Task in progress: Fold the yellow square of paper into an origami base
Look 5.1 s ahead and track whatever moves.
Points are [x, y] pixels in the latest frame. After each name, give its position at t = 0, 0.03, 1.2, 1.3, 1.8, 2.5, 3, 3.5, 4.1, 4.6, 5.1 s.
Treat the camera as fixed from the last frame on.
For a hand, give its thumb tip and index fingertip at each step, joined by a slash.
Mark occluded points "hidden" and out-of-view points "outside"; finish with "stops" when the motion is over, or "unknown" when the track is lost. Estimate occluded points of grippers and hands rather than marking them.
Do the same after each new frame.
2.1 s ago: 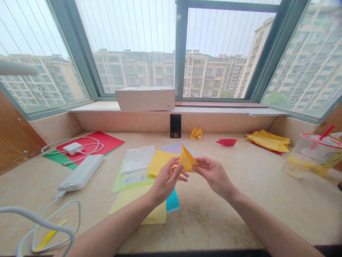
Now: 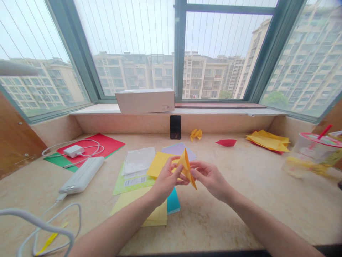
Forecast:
folded yellow origami paper: [186, 168] [186, 168] [189, 174] [189, 174] [185, 172] [186, 170] [196, 165] [186, 172] [192, 176] [188, 168] [189, 157]
left hand: [185, 163]/[182, 159] [186, 164]/[183, 159] [184, 177]/[189, 159] [184, 177]/[189, 159] [187, 171]/[183, 155] [184, 168]/[189, 160] [188, 176]/[190, 168] [184, 167]/[187, 166] [191, 173]/[193, 167] [187, 169]/[183, 165] [187, 171]/[185, 156]
right hand: [190, 171]/[185, 167] [190, 171]/[185, 167] [191, 175]/[187, 165] [193, 175]/[188, 167] [191, 170]/[189, 165] [193, 170]/[189, 165] [195, 167]/[194, 163] [196, 171]/[188, 167] [193, 177]/[188, 177] [198, 167]/[190, 158] [212, 153]/[195, 152]

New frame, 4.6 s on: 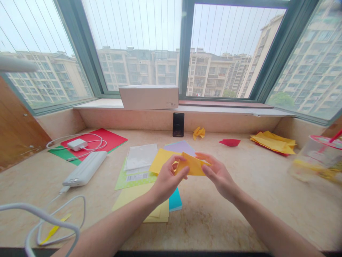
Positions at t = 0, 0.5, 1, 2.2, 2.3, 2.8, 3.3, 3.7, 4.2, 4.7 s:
folded yellow origami paper: [191, 166] [193, 155] [186, 161] [193, 165] [195, 162] [196, 159] [192, 163] [195, 167] [198, 173] [191, 164]
left hand: [191, 167]/[186, 163] [190, 169]/[188, 154] [192, 170]/[197, 161] [199, 190]/[198, 172] [200, 184]/[197, 172] [194, 171]/[194, 172] [192, 169]/[193, 173] [187, 167]/[189, 167] [191, 171]/[189, 166] [194, 170]/[192, 164]
right hand: [202, 166]/[194, 156] [216, 152]/[199, 151] [195, 172]/[187, 163] [199, 165]/[201, 146] [201, 163]/[205, 145] [203, 159]/[204, 148] [195, 169]/[189, 164] [197, 169]/[196, 167] [201, 170]/[194, 168] [195, 163]/[194, 162]

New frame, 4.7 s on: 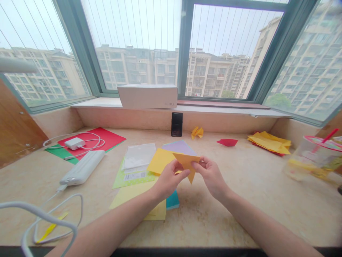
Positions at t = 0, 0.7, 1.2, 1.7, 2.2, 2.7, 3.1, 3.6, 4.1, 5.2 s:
folded yellow origami paper: [189, 163] [192, 170] [192, 177] [195, 180] [195, 179] [192, 173] [194, 176] [196, 171] [191, 164] [194, 167]
left hand: [191, 169]/[190, 164] [191, 169]/[192, 172] [193, 171]/[190, 167] [194, 176]/[189, 170] [194, 175]/[193, 168] [190, 171]/[191, 163] [195, 180]/[192, 177] [193, 177]/[192, 175] [192, 176]/[188, 158] [193, 175]/[191, 157]
right hand: [193, 162]/[192, 162] [195, 161]/[191, 161] [193, 165]/[191, 166] [192, 168]/[193, 167] [193, 165]/[190, 162] [196, 166]/[191, 161] [198, 176]/[194, 169] [201, 170]/[193, 163] [197, 166]/[195, 151] [195, 173]/[190, 162]

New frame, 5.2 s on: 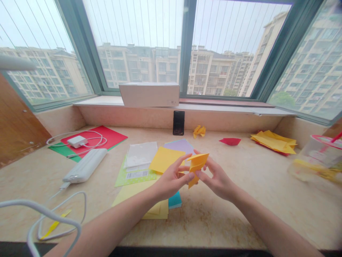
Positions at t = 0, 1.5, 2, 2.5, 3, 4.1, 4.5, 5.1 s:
folded yellow origami paper: [196, 166] [192, 171] [193, 171] [198, 177] [201, 176] [198, 179] [190, 171] [189, 164]
left hand: [196, 174]/[193, 156] [187, 168]/[199, 168] [191, 170]/[192, 153] [195, 170]/[192, 165] [196, 171]/[193, 157] [195, 169]/[192, 163] [186, 161]/[181, 156] [195, 171]/[193, 166]
right hand: [197, 172]/[192, 160] [198, 172]/[189, 158] [200, 171]/[191, 160] [194, 174]/[195, 165] [196, 170]/[197, 164] [195, 170]/[197, 164] [198, 162]/[193, 153] [199, 161]/[198, 158]

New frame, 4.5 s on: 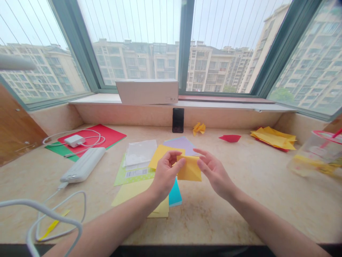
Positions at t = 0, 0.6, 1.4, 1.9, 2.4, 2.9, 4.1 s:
folded yellow origami paper: [190, 168] [189, 162] [192, 167] [191, 177] [196, 174] [195, 164] [184, 160]
left hand: [186, 159]/[181, 154] [195, 169]/[193, 164] [189, 162]/[190, 166] [193, 167]/[185, 175] [192, 165]/[189, 172] [193, 164]/[191, 176] [180, 153]/[175, 145]
right hand: [199, 160]/[193, 151] [199, 159]/[197, 156] [200, 159]/[200, 162] [195, 164]/[191, 164] [198, 158]/[195, 163] [200, 154]/[200, 157] [197, 166]/[191, 163]

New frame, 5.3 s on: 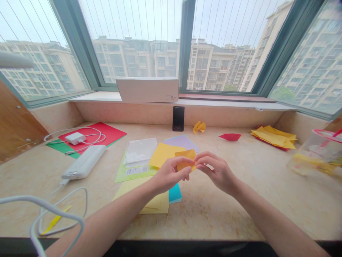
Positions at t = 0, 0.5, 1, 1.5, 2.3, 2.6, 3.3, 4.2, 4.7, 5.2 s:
folded yellow origami paper: [186, 158] [188, 160] [189, 164] [190, 162] [195, 159] [195, 155] [195, 152] [192, 154] [190, 159] [183, 159]
left hand: [195, 169]/[196, 166] [193, 170]/[191, 158] [191, 166]/[193, 162] [194, 169]/[196, 162] [194, 167]/[194, 166] [194, 167]/[192, 167] [192, 162]/[184, 149] [184, 153]/[179, 144] [185, 157]/[181, 147] [182, 154]/[179, 152]
right hand: [199, 167]/[195, 169] [202, 161]/[194, 158] [201, 163]/[196, 161] [200, 164]/[200, 168] [203, 156]/[202, 159] [204, 155]/[203, 156] [206, 154]/[202, 155] [203, 157]/[207, 155] [197, 160]/[199, 150] [198, 166]/[192, 165]

